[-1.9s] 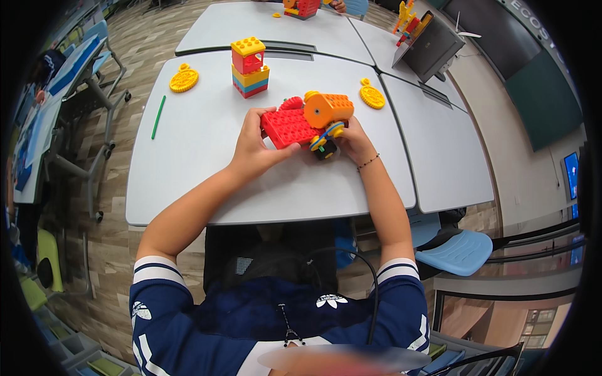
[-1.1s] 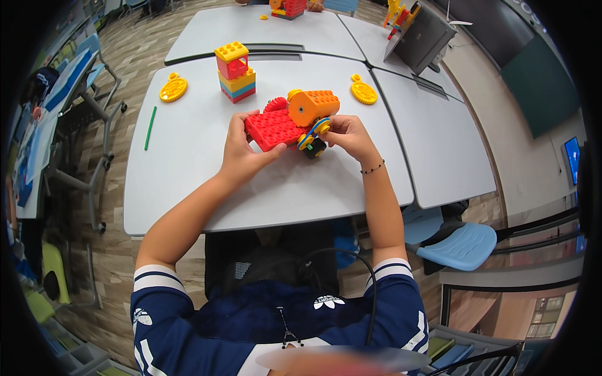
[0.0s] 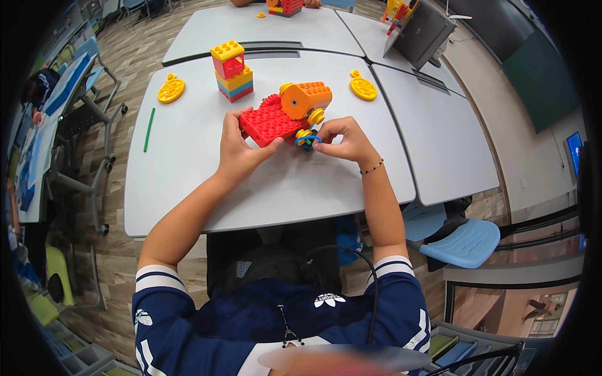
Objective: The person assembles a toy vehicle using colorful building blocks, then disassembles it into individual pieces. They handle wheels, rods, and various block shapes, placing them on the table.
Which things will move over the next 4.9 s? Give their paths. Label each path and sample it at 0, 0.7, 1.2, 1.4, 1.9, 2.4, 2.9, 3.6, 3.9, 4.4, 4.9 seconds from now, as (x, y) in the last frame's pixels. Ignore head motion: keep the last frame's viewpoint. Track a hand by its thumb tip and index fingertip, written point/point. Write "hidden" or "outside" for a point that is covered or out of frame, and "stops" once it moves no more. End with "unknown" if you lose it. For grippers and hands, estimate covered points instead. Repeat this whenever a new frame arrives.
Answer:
red block chassis with blue end: (270, 125) (269, 124) (272, 122) (275, 128) (300, 148) (301, 132) (304, 146) (299, 147) (298, 148) (295, 142) (292, 144)
orange motor block: (306, 100) (305, 100) (306, 99) (303, 99) (294, 110) (296, 103) (296, 110) (294, 111) stops
blue rubber band: (309, 140) (350, 119) (378, 116) stops
small yellow pulley: (303, 137) (303, 137) (305, 136) (307, 137) (316, 137) (321, 135) (325, 133) (323, 133) (322, 135) (357, 136) (391, 136)
red gear: (272, 101) (271, 100) (272, 100) (269, 105) (272, 128) (272, 122) (271, 133) (268, 133) (266, 133) (256, 130) (254, 130)
small yellow pulley: (285, 89) (285, 89) (286, 88) (283, 92) (273, 112) (275, 103) (275, 110) (273, 111) stops
left hand: (279, 141)/(253, 110) (278, 142)/(249, 111) (278, 148)/(254, 105) (281, 153)/(259, 113) (287, 172)/(280, 143) (276, 134)/(269, 120) (276, 143)/(270, 126) (270, 145)/(265, 124) (270, 145)/(265, 124) (261, 142)/(258, 122) (258, 142)/(256, 122)
right hand: (316, 148)/(318, 145) (361, 118)/(354, 125) (385, 114)/(385, 121) (388, 108)/(395, 109) (319, 118)/(320, 110) (322, 118)/(319, 123) (318, 127)/(318, 131) (320, 130)/(319, 134) (322, 131)/(321, 136) (356, 126)/(352, 131) (381, 135)/(391, 134)

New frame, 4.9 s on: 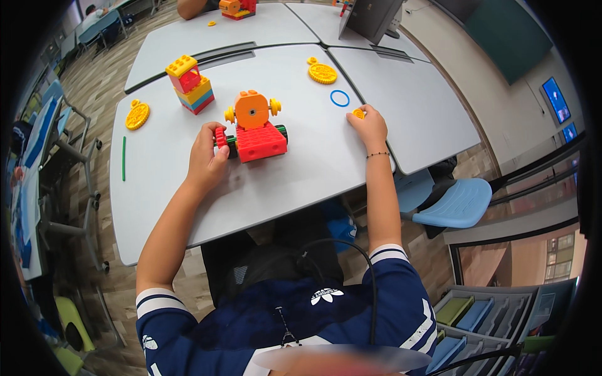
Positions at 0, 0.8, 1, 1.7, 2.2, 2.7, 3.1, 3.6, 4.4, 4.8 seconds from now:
red block chassis with blue end: (260, 142) (262, 146) (262, 147) (266, 150) (267, 152) (265, 154) (266, 156) (266, 155) (264, 152) (266, 149)
red gear: (220, 137) (224, 140) (226, 141) (225, 144) (224, 145) (220, 147) (219, 147) (218, 147) (216, 146) (193, 143)
left hand: (226, 148)/(221, 129) (231, 149)/(225, 129) (234, 151)/(227, 130) (236, 155)/(226, 133) (234, 155)/(226, 135) (232, 156)/(223, 136) (230, 155)/(223, 139) (229, 156)/(222, 139) (226, 155)/(221, 141) (206, 144)/(208, 132)
right hand: (349, 115)/(359, 112) (278, 135)/(280, 134) (279, 135)/(280, 135) (283, 133)/(283, 137) (283, 134)/(282, 138) (283, 135)/(280, 140) (283, 136)/(279, 139) (284, 135)/(279, 140) (284, 134)/(279, 139) (287, 131)/(281, 137)

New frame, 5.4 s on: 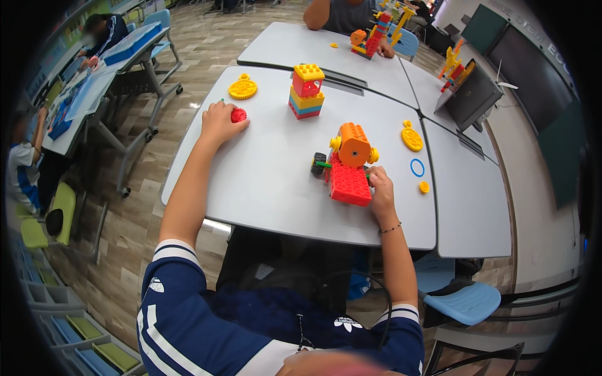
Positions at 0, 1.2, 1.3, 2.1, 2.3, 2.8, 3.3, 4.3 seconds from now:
red block chassis with blue end: (349, 182) (348, 190) (349, 189) (351, 182) (351, 187) (348, 189) (354, 189) (350, 209)
long green axle rod: (325, 165) (366, 181) (367, 181) (374, 224) (353, 218) (394, 204) (252, 156) (210, 126)
left hand: (246, 124)/(232, 111) (322, 192)/(340, 177) (323, 192)/(341, 177) (328, 188)/(345, 171) (329, 189)/(346, 175) (331, 205)/(352, 196) (332, 204)/(346, 190) (341, 197)/(351, 186)
right hand: (371, 176)/(367, 183) (371, 181)/(367, 187) (374, 181)/(370, 187) (394, 251)/(395, 244) (374, 249)/(382, 237) (415, 238)/(415, 226) (274, 207)/(255, 184) (226, 137)/(221, 133)

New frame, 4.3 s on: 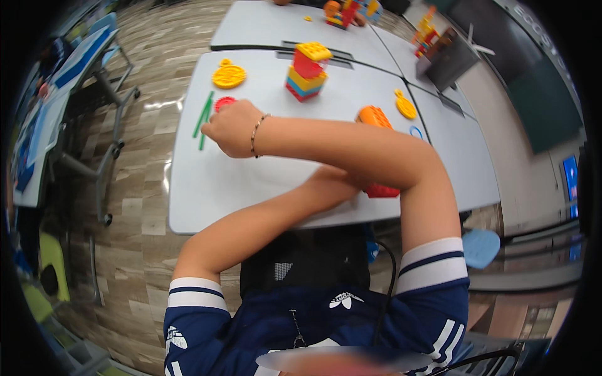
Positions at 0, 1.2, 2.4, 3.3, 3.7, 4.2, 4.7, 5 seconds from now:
red block chassis with blue end: (379, 189) (379, 173) (365, 161) (373, 166) stops
orange motor block: (374, 118) (368, 131) (386, 118) (362, 141) (359, 141) (369, 152) (391, 129) (389, 129)
long green axle rod: (205, 127) (232, 122) stops
small yellow pulley: hidden (361, 133) (383, 111) (342, 147) (340, 146) (337, 159) (243, 126) (229, 137)
small yellow pulley: hidden hidden hidden (378, 155) (378, 156) (391, 164) (411, 141) (409, 141)
gray axle rod: hidden hidden hidden hidden hidden (346, 164) (373, 127) (370, 127)
black wheel with yellow hub: hidden (338, 148) (333, 133) stops
left hand: (369, 179)/(373, 166) (349, 180)/(365, 167) (337, 178)/(349, 169) (341, 154)/(338, 139) (337, 149)/(334, 140) (332, 162)/(326, 151) (249, 134)/(228, 122) (236, 145)/(212, 132)
right hand: (226, 136)/(218, 132) (367, 142)/(357, 105) (386, 124)/(384, 93) (351, 164)/(362, 119) (348, 168)/(357, 128) (372, 170)/(369, 136) (395, 138)/(389, 108) (392, 138)/(388, 109)

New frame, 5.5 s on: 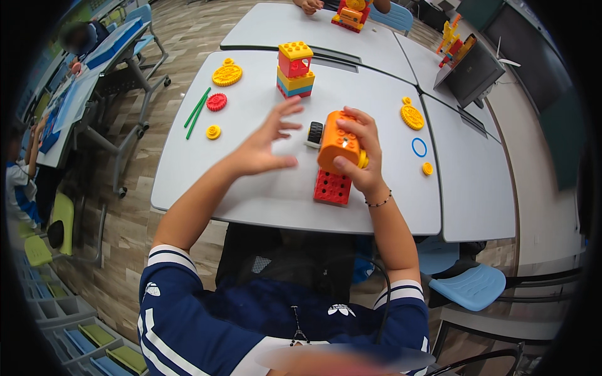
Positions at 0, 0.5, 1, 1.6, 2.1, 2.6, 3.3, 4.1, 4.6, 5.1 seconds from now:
orange motor block: (340, 143) (309, 142) (274, 109) (261, 108) stops
small yellow pulley: (362, 159) (331, 159) (374, 124) (375, 120) (330, 144) (403, 179) (430, 180) stops
gray axle rod: (313, 145) (281, 149) (346, 115) (353, 104) (313, 144) (279, 135) (294, 134) (202, 127) stops
left hand: (299, 162)/(295, 98) (306, 166)/(303, 110) (275, 125)/(265, 89) (259, 127)/(247, 91) (297, 148)/(302, 128) (282, 141)/(276, 142) (286, 135)/(285, 130) (203, 133)/(196, 122) stops
right hand: (332, 160)/(338, 123) (316, 172)/(332, 123) (364, 129)/(373, 116) (371, 120)/(377, 111) (322, 153)/(328, 134) (382, 179)/(392, 170) (423, 178)/(434, 179) stops

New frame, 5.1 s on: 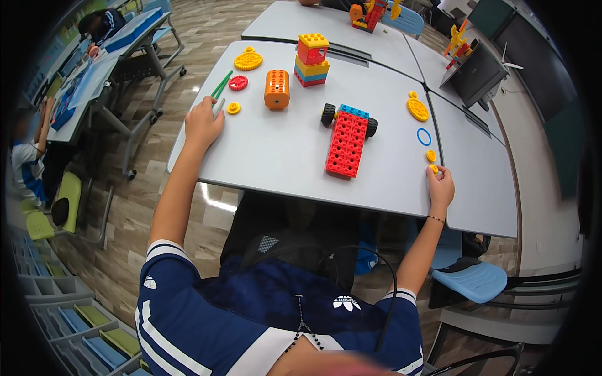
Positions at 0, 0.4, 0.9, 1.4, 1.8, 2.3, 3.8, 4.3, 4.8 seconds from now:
red block chassis with blue end: (347, 142) (347, 142) (347, 142) (347, 142) (347, 141) (346, 139) (360, 140) (351, 126) (333, 114)
black wheel with yellow hub: (327, 115) (327, 115) (327, 115) (327, 115) (329, 116) (330, 119) (242, 132) stops
black wheel with yellow hub: (371, 127) (371, 127) (371, 127) (371, 127) (372, 127) (372, 125) (384, 122) (377, 124) (410, 124)
green axle rod: hidden hidden hidden hidden hidden hidden (342, 117) (352, 115) (392, 104)
left hand: (220, 113)/(213, 104) (219, 113)/(212, 102) (287, 133)/(283, 120) (336, 138)/(324, 133) (332, 126)/(335, 104) (330, 126)/(334, 111) (252, 138)/(249, 108) (352, 172)/(359, 151) (341, 154)/(343, 138)
right hand: (429, 169)/(437, 168) (429, 169)/(439, 168) (432, 167)/(441, 168) (440, 167)/(450, 162) (361, 134)/(364, 115) (358, 132)/(361, 122) (371, 123)/(375, 120) (368, 126)/(371, 119) (404, 120)/(405, 114)

